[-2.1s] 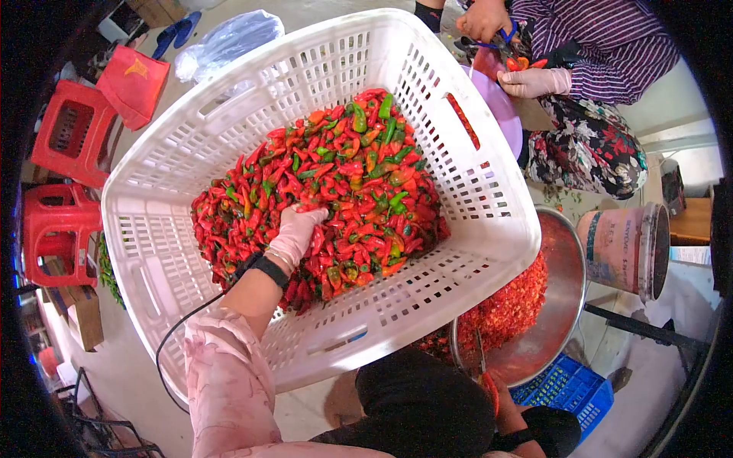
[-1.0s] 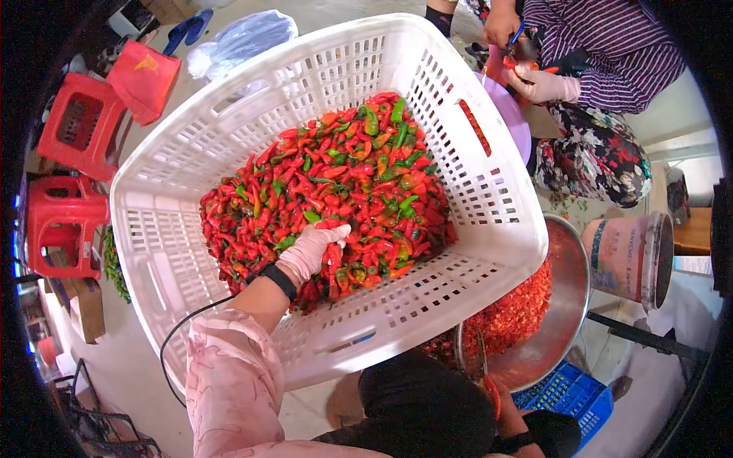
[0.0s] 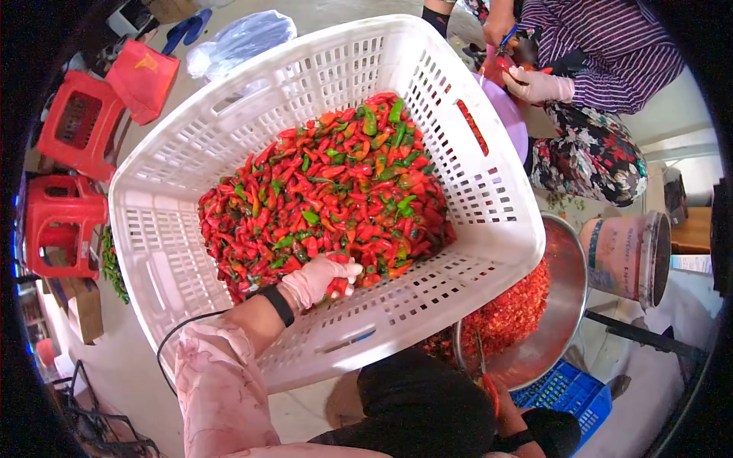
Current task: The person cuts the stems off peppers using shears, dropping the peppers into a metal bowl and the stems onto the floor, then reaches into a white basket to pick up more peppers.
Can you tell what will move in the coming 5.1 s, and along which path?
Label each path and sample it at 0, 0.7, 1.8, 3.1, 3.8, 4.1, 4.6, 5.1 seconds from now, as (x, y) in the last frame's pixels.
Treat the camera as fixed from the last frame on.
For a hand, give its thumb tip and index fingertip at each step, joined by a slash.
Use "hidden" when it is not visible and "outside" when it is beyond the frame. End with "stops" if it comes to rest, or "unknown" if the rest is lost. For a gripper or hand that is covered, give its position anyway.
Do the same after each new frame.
orange-handled shears: (483, 373) (487, 376) (483, 375) (487, 374) (513, 391) (533, 415) (548, 440) (563, 454)
handful of red peppers: (339, 277) hidden (346, 256) (324, 212) (258, 228) (466, 424) (579, 456) (571, 440)
left hand: (359, 269)/(354, 270) (373, 219)/(373, 200) (361, 254)/(365, 244) (340, 198)/(337, 199) (282, 222)/(279, 217) (526, 385)/(521, 391) (608, 440)/(603, 434) (592, 428)/(586, 425)
right hand: (476, 386)/(478, 379) (489, 382)/(482, 379) (478, 387)/(479, 374) (482, 386)/(482, 373) (503, 404)/(504, 384) (518, 434)/(528, 407) (547, 450)/(543, 426) outside/(558, 441)

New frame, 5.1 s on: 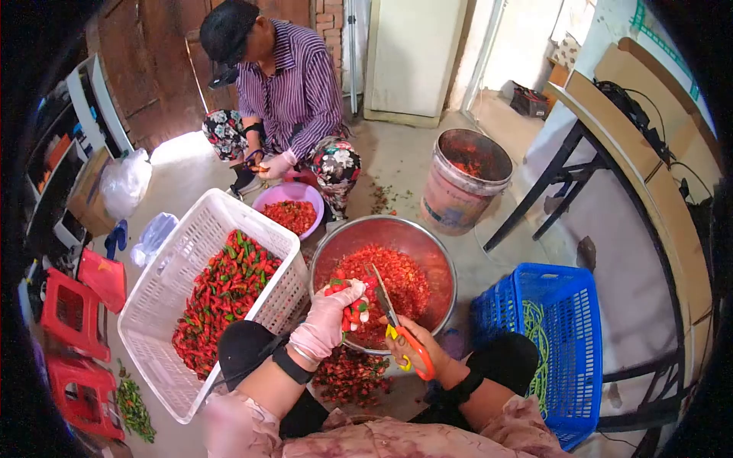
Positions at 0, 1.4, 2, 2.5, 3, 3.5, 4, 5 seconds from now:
orange-handled shears: (397, 325) (401, 330) (406, 332) (407, 335) (407, 338) (408, 339) (418, 325) (403, 346)
handful of red peppers: (352, 303) (362, 318) (363, 316) (365, 315) (364, 316) (365, 318) (348, 343) (353, 328)
left hand: (359, 285)/(360, 288) (372, 303)/(373, 307) (375, 303)/(373, 304) (375, 302)/(373, 303) (373, 302)/(371, 302) (374, 304)/(373, 305) (357, 351)/(349, 346) (367, 328)/(362, 325)
right hand: (395, 341)/(383, 321) (394, 336)/(388, 324) (398, 344)/(394, 331) (399, 347)/(396, 331) (399, 349)/(397, 329) (403, 348)/(398, 338) (411, 332)/(411, 331) (399, 367)/(405, 341)

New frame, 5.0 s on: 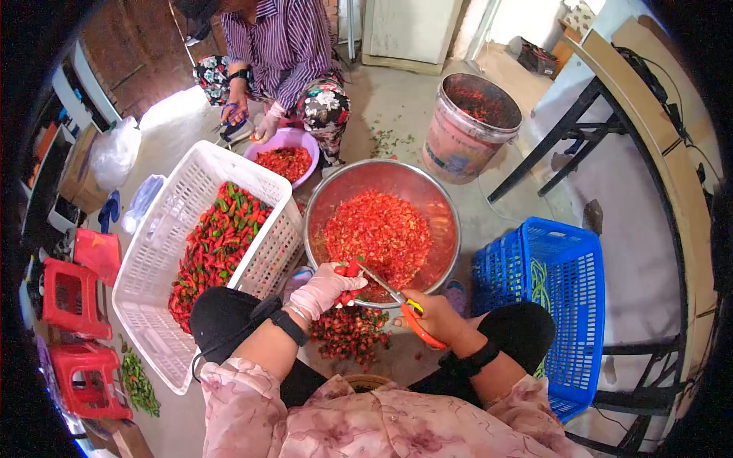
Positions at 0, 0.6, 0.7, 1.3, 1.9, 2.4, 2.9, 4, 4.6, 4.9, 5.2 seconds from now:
orange-handled shears: (402, 302) (403, 302) (402, 303) (416, 290) (408, 283) (408, 282) (402, 289) (402, 295) (413, 286) (405, 294) (404, 291)
handful of red peppers: (348, 282) (346, 273) (346, 273) (341, 261) (345, 272) (351, 273) (352, 275) (360, 280) stops
left hand: (363, 281)/(358, 278) (362, 272)/(346, 269) (357, 274)/(343, 271) (343, 242)/(346, 253) (344, 249)/(348, 261) (353, 250)/(356, 259) (352, 253)/(355, 260) (362, 256)/(365, 264) (361, 249)/(362, 261) (366, 252)/(367, 270) (366, 251)/(368, 263)
right hand: (398, 326)/(404, 296) (404, 319)/(408, 291) (402, 320)/(405, 293) (408, 304)/(405, 286) (394, 294)/(395, 279) (393, 296)/(401, 273) (389, 303)/(395, 284) (393, 303)/(391, 290) (403, 297)/(401, 289) (394, 310)/(396, 295) (395, 306)/(398, 289)

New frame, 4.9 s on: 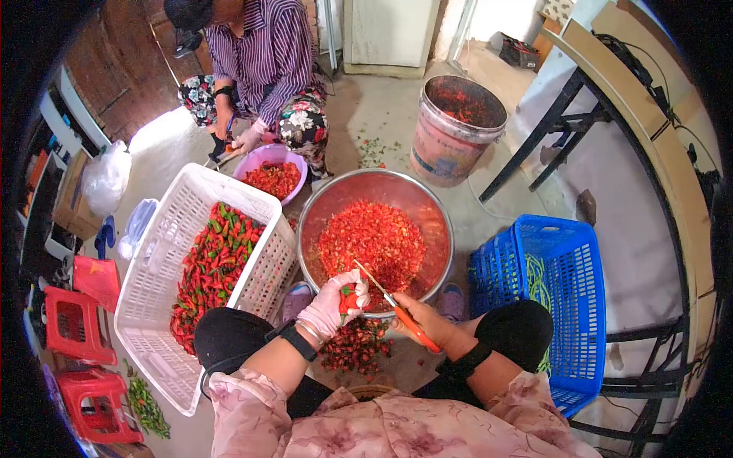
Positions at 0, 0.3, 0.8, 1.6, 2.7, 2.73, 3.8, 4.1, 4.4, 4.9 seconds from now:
orange-handled shears: (396, 307) (396, 304) (396, 305) (388, 308) (381, 308) (382, 308) (396, 313) (395, 311) stops
handful of red peppers: (349, 295) (352, 292) (354, 295) (350, 294) (350, 294) (349, 294) (340, 307) (339, 304) (351, 306) (350, 305)
left hand: (354, 269)/(357, 286) (355, 267)/(358, 278) (355, 271)/(359, 278) (351, 273)/(354, 276) (352, 275)/(351, 278) (351, 277)/(350, 280) (349, 299)/(354, 298) (344, 287)/(349, 290) (355, 289)/(359, 294) (356, 286)/(358, 291)
right hand: (387, 324)/(388, 308) (387, 320)/(390, 301) (385, 321)/(397, 288) (374, 326)/(384, 296) (372, 319)/(375, 310) (373, 318)/(376, 310) (388, 331)/(387, 310) (387, 327)/(388, 307) (377, 319)/(380, 301) (380, 319)/(382, 310)

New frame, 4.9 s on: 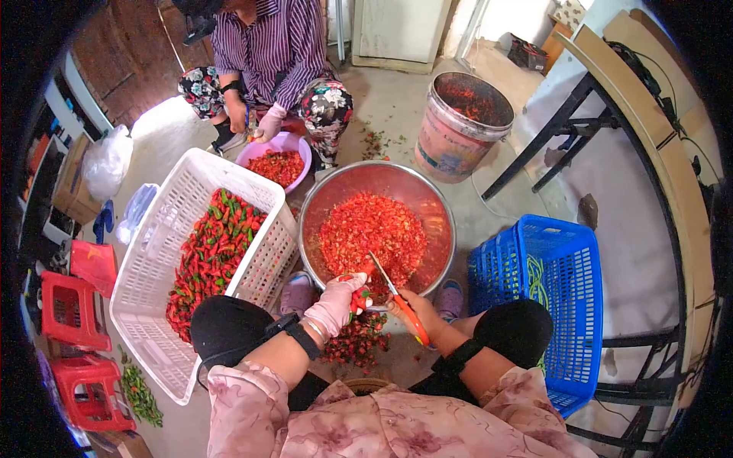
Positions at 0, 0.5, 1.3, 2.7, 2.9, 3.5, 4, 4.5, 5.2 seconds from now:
orange-handled shears: (397, 298) (397, 301) (396, 302) (399, 299) (396, 304) (401, 298) (399, 303) (408, 292) (389, 310)
handful of red peppers: (357, 293) (357, 292) (358, 292) (356, 290) (360, 291) (355, 288) (351, 292) (344, 308) (338, 284)
left hand: (364, 275)/(366, 280) (363, 273)/(366, 280) (366, 274)/(368, 280) (360, 273)/(364, 279) (366, 276)/(369, 282) (358, 270)/(365, 275) (360, 273)/(365, 279) (354, 311)/(347, 310) (329, 263)/(334, 269)
right hand: (387, 308)/(389, 299) (387, 308)/(389, 306) (387, 311)/(389, 305) (389, 309)/(392, 305) (386, 316)/(386, 304) (392, 305)/(389, 306) (392, 317)/(387, 302) (397, 296)/(400, 294) (384, 330)/(387, 301)

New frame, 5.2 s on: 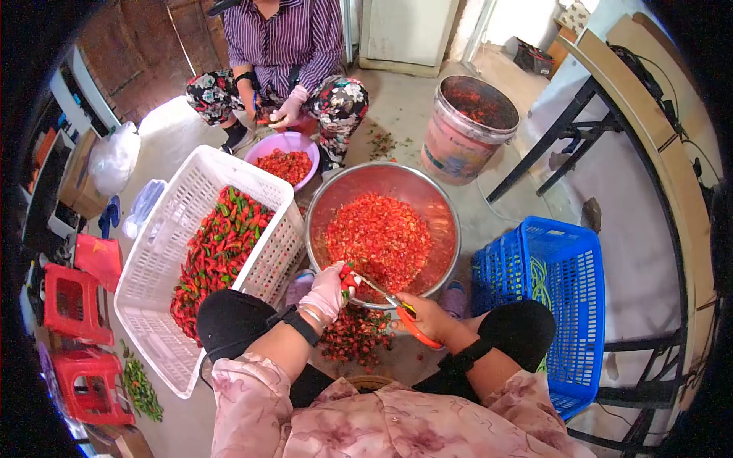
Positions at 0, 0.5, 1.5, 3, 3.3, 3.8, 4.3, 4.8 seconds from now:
orange-handled shears: (399, 306) (409, 303) (406, 292) (405, 298) (402, 300) stops
handful of red peppers: (347, 281) (349, 272) (367, 292) (362, 287) stops
left hand: (339, 259)/(344, 266) (358, 266)/(355, 269) (368, 270)/(375, 276) (361, 265)/(369, 270) (361, 263)/(369, 270) (364, 263)/(368, 268) (372, 265)/(373, 270) (372, 263)/(375, 269)
right hand: (394, 325)/(396, 297) (404, 317)/(411, 294) (397, 300)/(399, 293) (394, 310)/(397, 292) stops

